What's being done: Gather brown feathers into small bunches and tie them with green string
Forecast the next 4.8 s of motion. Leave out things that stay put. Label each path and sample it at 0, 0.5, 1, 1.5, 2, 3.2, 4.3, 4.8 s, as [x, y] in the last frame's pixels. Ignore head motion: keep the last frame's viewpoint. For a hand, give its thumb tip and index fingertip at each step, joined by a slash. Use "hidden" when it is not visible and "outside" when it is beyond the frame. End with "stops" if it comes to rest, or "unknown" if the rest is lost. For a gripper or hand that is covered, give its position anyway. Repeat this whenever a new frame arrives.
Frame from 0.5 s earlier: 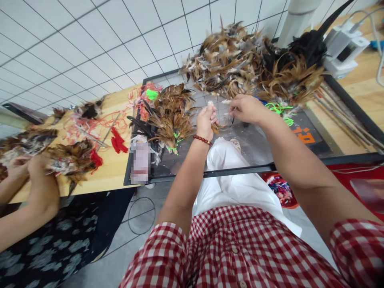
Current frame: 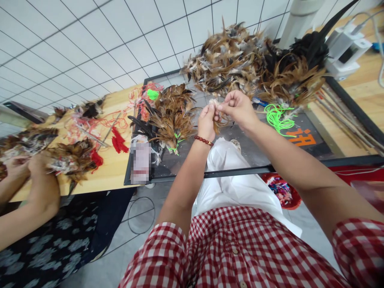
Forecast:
small bunch of brown feathers: [216, 115] [215, 118] [215, 121] [211, 121] [211, 119] [219, 115] [219, 118] [221, 120]
left hand: [212, 98]/[216, 105] [211, 99]/[214, 105] [212, 97]/[214, 108] [206, 98]/[211, 106] [202, 98]/[208, 106] [220, 98]/[223, 108] stops
right hand: [210, 103]/[224, 100] [212, 106]/[218, 100] [238, 96]/[244, 98] [225, 111]/[224, 114] [227, 103]/[226, 100] [220, 103]/[219, 94] [218, 100]/[223, 101] [218, 109]/[217, 100]

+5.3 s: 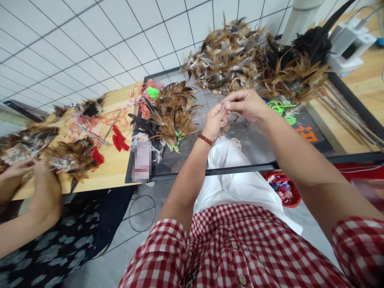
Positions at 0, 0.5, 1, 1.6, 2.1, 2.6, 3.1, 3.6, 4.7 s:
small bunch of brown feathers: [225, 119] [227, 116] [223, 120] [208, 112] [207, 116] [210, 117] [217, 116] [218, 117] [220, 118]
left hand: [228, 95]/[230, 107] [212, 93]/[215, 97] [227, 98]/[226, 110] [205, 92]/[210, 102] [199, 99]/[204, 105] [203, 98]/[208, 105] [213, 95]/[218, 101] [213, 95]/[217, 100] [224, 98]/[223, 110]
right hand: [222, 108]/[223, 104] [227, 97]/[234, 97] [221, 101]/[227, 104] [236, 123]/[233, 120] [231, 105]/[234, 107] [239, 109]/[237, 111] [215, 104]/[228, 100] [214, 111]/[222, 101] [219, 105]/[222, 97]

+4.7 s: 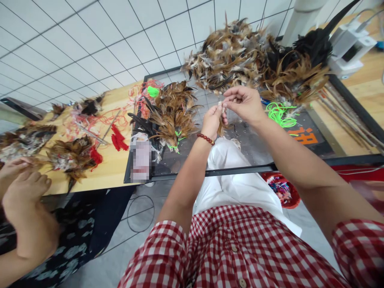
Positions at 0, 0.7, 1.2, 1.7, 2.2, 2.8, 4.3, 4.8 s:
left hand: [224, 99]/[224, 111] [220, 101]/[220, 110] [223, 105]/[224, 112] [226, 101]/[225, 113] [232, 100]/[231, 111] [209, 95]/[214, 105] unknown
right hand: [220, 106]/[223, 98] [242, 124]/[241, 124] [229, 109]/[222, 107] [228, 106]/[220, 95] [220, 104]/[225, 107] [244, 109]/[240, 109] [218, 105]/[220, 102] [219, 102]/[221, 103]

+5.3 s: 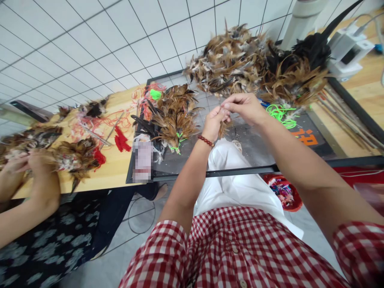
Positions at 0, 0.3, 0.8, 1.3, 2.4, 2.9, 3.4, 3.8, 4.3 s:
small bunch of brown feathers: [223, 122] [224, 123] [218, 115] [211, 117] [210, 119] [210, 119] [217, 119] stops
short piece of green string: hidden hidden hidden hidden hidden [270, 99] [237, 109] [223, 118] [222, 116]
left hand: [229, 103]/[227, 112] [230, 102]/[230, 112] [216, 97]/[218, 108] [207, 96]/[210, 107] [203, 98]/[208, 107] [205, 99]/[209, 109] [215, 98]/[219, 103] [225, 101]/[223, 112] [223, 101]/[223, 111]
right hand: [222, 107]/[222, 108] [221, 103]/[228, 108] [225, 94]/[230, 100] [264, 115]/[262, 112] [273, 108]/[272, 106] [277, 82]/[270, 74] [234, 93]/[230, 97] [229, 104]/[222, 103] [231, 102]/[227, 104]

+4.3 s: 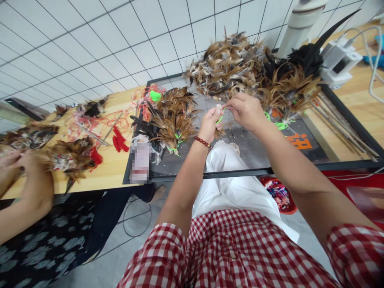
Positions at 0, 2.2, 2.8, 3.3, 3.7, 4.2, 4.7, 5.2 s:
short piece of green string: [220, 118] [220, 113] [217, 112] [214, 111] [213, 110] [233, 107] [217, 112] [218, 114]
right hand: [229, 105]/[225, 107] [222, 115]/[222, 119] [221, 116]/[220, 118] [216, 111]/[218, 109] [220, 108]/[224, 110] [219, 111]/[226, 107] [222, 111]/[222, 110] [220, 108]/[224, 109]

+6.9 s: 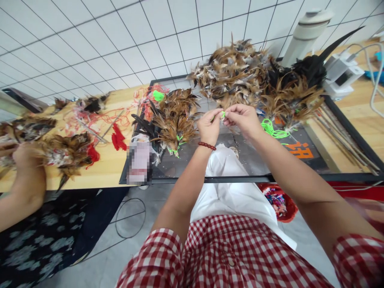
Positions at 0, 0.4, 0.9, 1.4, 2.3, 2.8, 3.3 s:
left hand: [221, 111]/[224, 109] [220, 106]/[220, 109] [222, 100]/[219, 111] [227, 114]/[223, 115] [229, 116]/[221, 117] [223, 118]/[222, 116] [226, 113]/[222, 113]
right hand: [221, 112]/[226, 113] [230, 107]/[233, 112] [229, 114]/[233, 114] [231, 117]/[234, 117] [231, 119]/[230, 119] [226, 119]/[220, 119] [225, 116]/[226, 117]

